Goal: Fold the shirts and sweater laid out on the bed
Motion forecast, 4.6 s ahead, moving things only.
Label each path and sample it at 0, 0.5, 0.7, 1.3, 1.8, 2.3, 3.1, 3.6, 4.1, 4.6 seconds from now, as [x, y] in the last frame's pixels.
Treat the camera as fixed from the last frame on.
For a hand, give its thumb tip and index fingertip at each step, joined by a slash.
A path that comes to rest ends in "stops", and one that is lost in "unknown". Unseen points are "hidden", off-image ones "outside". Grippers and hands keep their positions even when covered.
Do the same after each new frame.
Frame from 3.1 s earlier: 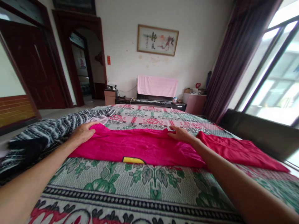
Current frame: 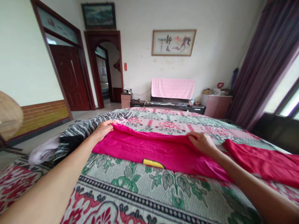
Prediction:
left hand: [115, 128]/[118, 126] [109, 132]/[112, 132] [109, 132]/[113, 135] [111, 127]/[110, 128] [114, 133]/[111, 134] [115, 130]/[118, 124] unknown
right hand: [190, 137]/[186, 137] [192, 139]/[187, 139] [187, 141]/[183, 141] [191, 142]/[187, 142] [187, 144]/[186, 145] stops

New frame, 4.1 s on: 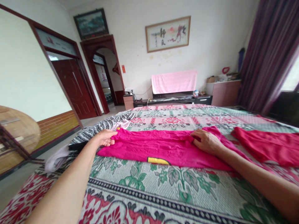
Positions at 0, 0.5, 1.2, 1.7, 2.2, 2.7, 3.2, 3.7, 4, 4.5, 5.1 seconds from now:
left hand: [120, 135]/[117, 135] [117, 134]/[120, 129] [119, 126]/[120, 122] [118, 128]/[119, 123] unknown
right hand: [193, 138]/[190, 138] [193, 138]/[190, 139] [146, 143]/[145, 141] [146, 141]/[143, 139] [142, 141]/[138, 143] [147, 143]/[144, 144] [146, 143]/[143, 143] [146, 143]/[142, 143] [146, 144]/[143, 137] [147, 140]/[145, 143] [147, 142]/[143, 142]

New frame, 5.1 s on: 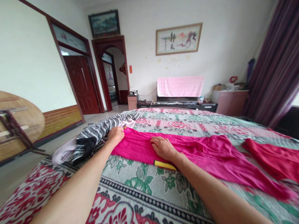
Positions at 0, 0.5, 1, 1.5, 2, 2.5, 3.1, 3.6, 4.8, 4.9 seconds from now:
left hand: [122, 133]/[123, 133] [122, 129]/[122, 131] [125, 127]/[127, 124] [133, 134]/[125, 128] [133, 134]/[124, 129] [143, 135]/[143, 126] [190, 143]/[193, 143] [188, 141]/[192, 141] [189, 146]/[189, 149] [189, 148]/[189, 149]
right hand: [153, 144]/[149, 144] [153, 144]/[148, 141] [150, 148]/[146, 142] [165, 139]/[163, 139] [169, 139]/[168, 138] [221, 142]/[211, 139] [229, 154]/[218, 151] [236, 155]/[231, 156] [206, 144]/[203, 148] [206, 143]/[203, 148]

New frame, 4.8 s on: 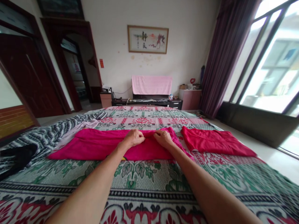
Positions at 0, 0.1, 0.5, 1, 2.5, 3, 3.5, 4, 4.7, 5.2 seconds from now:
left hand: [143, 138]/[144, 140] [143, 140]/[144, 140] [147, 137]/[145, 141] [145, 139]/[144, 141] [138, 138]/[142, 139] [132, 133]/[135, 133] [110, 138]/[114, 136] [106, 135]/[110, 134] [82, 133]/[84, 134] [83, 130]/[82, 133]
right hand: [155, 134]/[153, 138] [155, 133]/[154, 138] [155, 132]/[155, 139] [155, 133]/[155, 139] [150, 145]/[143, 144] [149, 145]/[143, 144] [149, 145]/[143, 144] [149, 143]/[143, 142] [149, 143]/[142, 140] [148, 143]/[142, 140]

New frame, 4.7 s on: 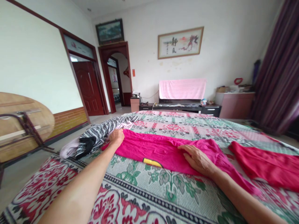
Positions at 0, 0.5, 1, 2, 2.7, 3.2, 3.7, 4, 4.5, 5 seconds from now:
left hand: [121, 133]/[122, 134] [122, 131]/[121, 132] [133, 131]/[133, 129] [152, 140]/[153, 143] [153, 140]/[152, 143] [153, 140]/[153, 142] [151, 140]/[151, 144] [153, 141]/[155, 141] [149, 138]/[148, 141] [123, 131]/[119, 132]
right hand: [186, 154]/[178, 149] [185, 154]/[177, 149] [185, 154]/[177, 150] [173, 144]/[170, 145] [175, 141]/[173, 142] [175, 144]/[173, 144] [175, 142]/[172, 143] [173, 145]/[172, 148] [166, 147]/[162, 146] [166, 148]/[162, 147]

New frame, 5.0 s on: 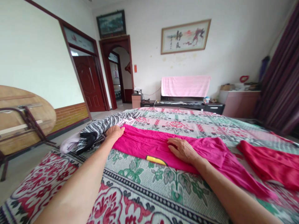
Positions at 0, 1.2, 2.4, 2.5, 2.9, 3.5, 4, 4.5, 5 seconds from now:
magenta shirt with yellow print: [162, 148] [163, 148] [175, 151] [176, 151] [176, 152] [177, 151] [179, 152] stops
left hand: [125, 127]/[121, 128] [120, 124]/[117, 130] [152, 134]/[148, 135] [152, 132]/[149, 134] [159, 136]/[156, 139] [146, 141]/[141, 145] [150, 135]/[149, 141] [148, 134]/[148, 134] [132, 149]/[125, 151]
right hand: [170, 145]/[166, 144] [170, 146]/[166, 144] [172, 147]/[168, 147] [172, 147]/[168, 147] [172, 147]/[168, 147] [172, 147]/[168, 147] [172, 147]/[168, 147] [173, 147]/[167, 147] [159, 154]/[152, 149]

